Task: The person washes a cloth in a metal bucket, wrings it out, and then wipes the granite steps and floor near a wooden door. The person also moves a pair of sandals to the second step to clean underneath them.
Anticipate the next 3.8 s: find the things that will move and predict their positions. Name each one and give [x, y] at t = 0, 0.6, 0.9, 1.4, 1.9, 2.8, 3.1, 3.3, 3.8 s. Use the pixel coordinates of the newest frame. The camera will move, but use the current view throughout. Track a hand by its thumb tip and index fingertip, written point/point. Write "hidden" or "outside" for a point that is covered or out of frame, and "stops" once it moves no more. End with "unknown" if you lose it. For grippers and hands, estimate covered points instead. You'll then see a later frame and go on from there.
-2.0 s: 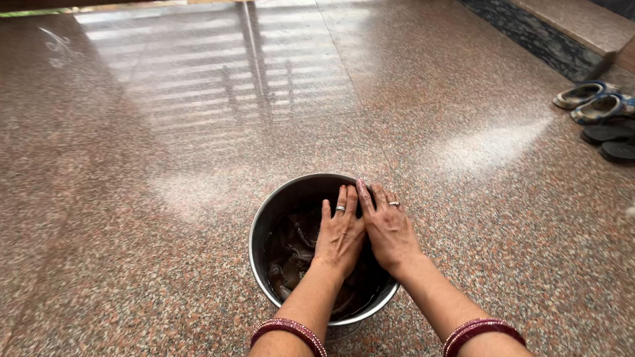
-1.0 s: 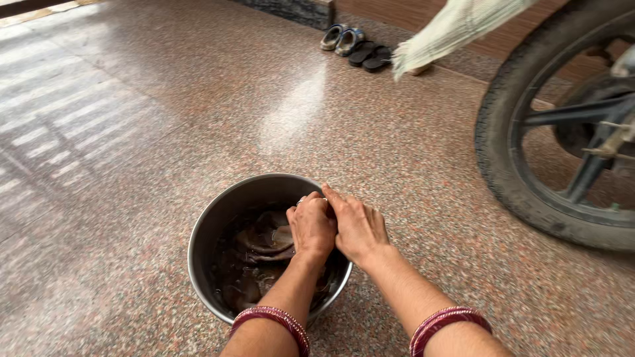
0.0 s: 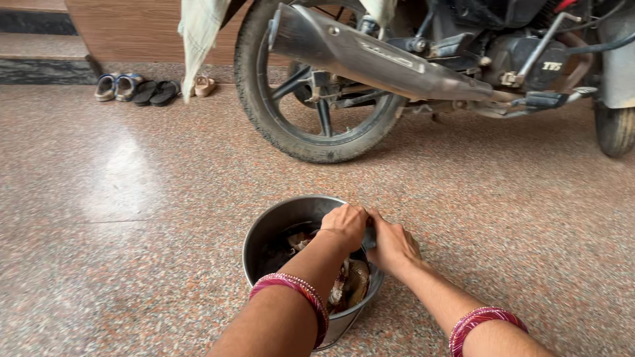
metal bucket: [312, 266] [360, 279] [368, 284] stops
brown striped cloth: [332, 270] [381, 295] [375, 302] [368, 263] [377, 288] [368, 277] [369, 274] [368, 285] [386, 277]
left hand: [356, 229]/[357, 226] [424, 260]/[447, 240] [390, 263]/[395, 253] [351, 298]/[351, 288] [376, 254]/[376, 245] [338, 278]/[341, 265] [347, 274]/[349, 265] [356, 255]/[357, 246] [388, 251]/[365, 241]
right hand: [382, 253]/[374, 212] [442, 281]/[462, 241] [431, 271]/[424, 259] [376, 302]/[370, 285] [401, 269]/[396, 265] [386, 289]/[373, 282] [385, 305]/[380, 293] [384, 292]/[382, 279] [399, 295]/[412, 284]

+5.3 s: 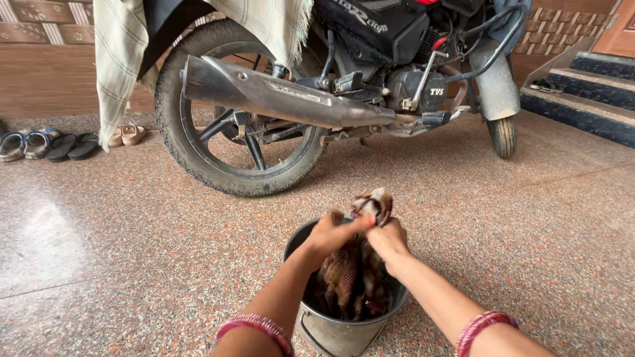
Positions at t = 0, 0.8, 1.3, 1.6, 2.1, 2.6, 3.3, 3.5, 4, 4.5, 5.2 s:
brown striped cloth: [357, 253] [351, 223] [340, 268] [342, 261] [345, 248] [353, 243] [368, 218] [381, 229] [384, 238] [377, 230] [390, 243]
left hand: [369, 225]/[345, 219] [327, 246]/[317, 235] [317, 241]/[322, 230] [334, 234]/[341, 221] [331, 223]/[338, 202] [341, 218]/[345, 218] [328, 206]/[370, 211] [337, 208]/[369, 211] [351, 222]/[365, 223] [348, 221]/[359, 216] [389, 223]/[374, 206]
right hand: [359, 226]/[366, 227] [375, 212]/[383, 206] [344, 278]/[357, 220] [337, 271]/[352, 221] [341, 257]/[353, 230] [375, 232]/[376, 214] [398, 196]/[379, 193] [416, 209]/[393, 208] [412, 224]/[390, 219] [386, 225]/[383, 204] [399, 223]/[378, 221]

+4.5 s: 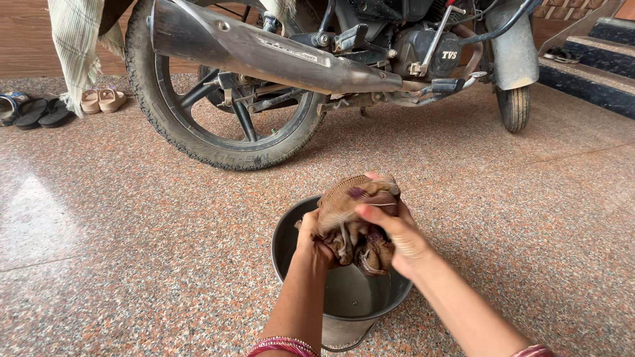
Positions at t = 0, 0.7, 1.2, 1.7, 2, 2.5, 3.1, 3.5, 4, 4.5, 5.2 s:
brown striped cloth: [357, 218] [372, 233] [359, 230] [383, 219] [378, 224] [334, 229] [321, 234] [307, 236] [302, 237] [305, 222] [304, 220]
left hand: [327, 207]/[340, 201] [370, 212]/[354, 189] [357, 208]/[342, 184] [382, 230]/[388, 192] [355, 254]/[408, 198] [350, 306]/[357, 286] [349, 286]/[346, 277] [337, 271]/[334, 265] [331, 259]/[328, 253] [331, 266]/[333, 260] [338, 265]/[343, 258]
right hand: [364, 215]/[364, 188] [385, 209]/[361, 207] [392, 193]/[329, 212] [363, 198]/[338, 219] [360, 195]/[341, 207] [316, 222]/[311, 213] [294, 222]/[298, 208] [281, 215]/[287, 202] [246, 230]/[277, 218] [242, 222]/[266, 214] [241, 219]/[262, 214]

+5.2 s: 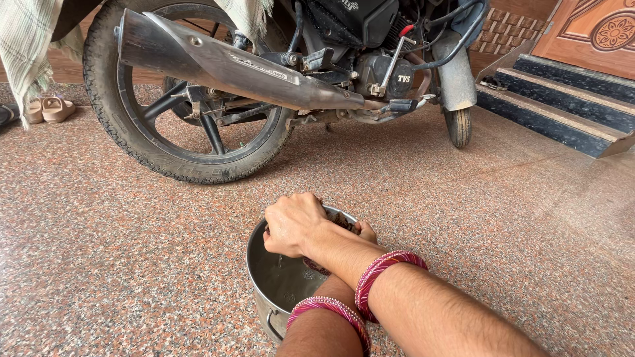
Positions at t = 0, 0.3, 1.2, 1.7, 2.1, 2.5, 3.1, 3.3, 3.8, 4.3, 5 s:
brown striped cloth: [327, 236] [339, 234] [336, 228] [362, 211] [431, 143] [600, 46] outside outside outside outside outside
left hand: [360, 282]/[361, 274] [359, 283]/[362, 276] [332, 289]/[347, 288] [339, 185]/[347, 158] [409, 79]/[371, 107] outside/[508, 31] outside outside outside outside outside
right hand: [268, 235]/[287, 229] [277, 231]/[298, 228] [319, 184]/[329, 196] [400, 169]/[399, 193] [523, 99]/[533, 142] outside outside outside outside outside outside

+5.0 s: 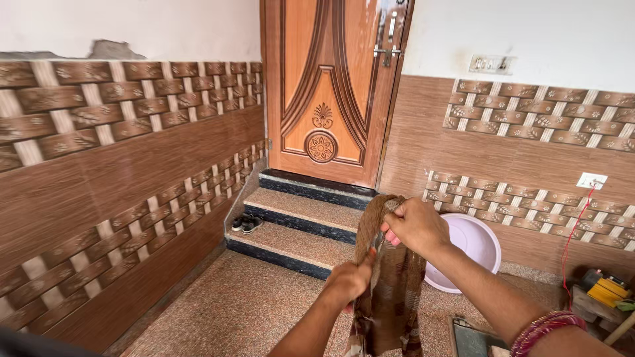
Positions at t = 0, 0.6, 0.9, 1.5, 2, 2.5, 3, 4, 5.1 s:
brown striped cloth: [389, 278] [361, 218] [353, 202] [345, 169] [338, 156] [342, 153] [348, 141] [335, 141] [343, 147]
left hand: [374, 250]/[366, 279] [367, 181]/[360, 183] [361, 164]/[352, 167] [345, 132]/[346, 134] [335, 154]/[339, 154] [326, 134]/[327, 137] [340, 128]/[340, 130] [312, 150]/[305, 146] [324, 126]/[322, 128]
right hand: [388, 217]/[387, 232] [382, 180]/[372, 187] [357, 191]/[365, 193] [355, 157]/[351, 160] [344, 131]/[343, 123] [336, 131]/[344, 134] [344, 108]/[343, 114] [356, 122]/[353, 118] [372, 139]/[372, 137]

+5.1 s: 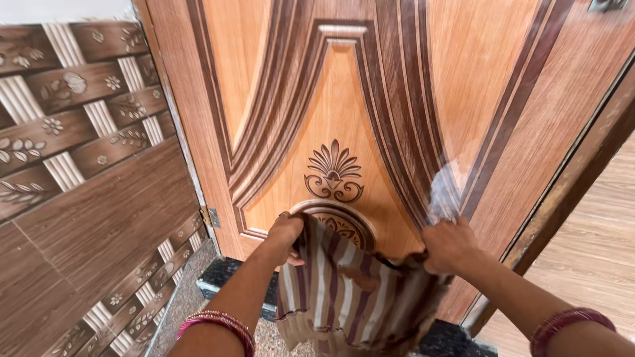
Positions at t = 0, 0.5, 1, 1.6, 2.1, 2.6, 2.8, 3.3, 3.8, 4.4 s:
brown striped cloth: [355, 290] [350, 269] [342, 285] [333, 321] [313, 307] [250, 279] [248, 276] [266, 284] [308, 298] [408, 318]
left hand: [299, 222]/[295, 216] [305, 208]/[298, 205] [309, 245]/[308, 244] [319, 297]/[312, 278] [298, 299]/[296, 280] [231, 268]/[229, 262] [232, 261]/[231, 256] [255, 274]/[251, 265] [294, 291]/[288, 280] [402, 310]/[393, 288]
right hand: [439, 264]/[438, 253] [405, 228]/[401, 224] [389, 261]/[392, 261] [353, 318]/[358, 289] [304, 304]/[306, 288] [236, 278]/[242, 266] [235, 277]/[240, 265] [261, 282]/[263, 267] [302, 297]/[300, 282] [411, 308]/[406, 297]

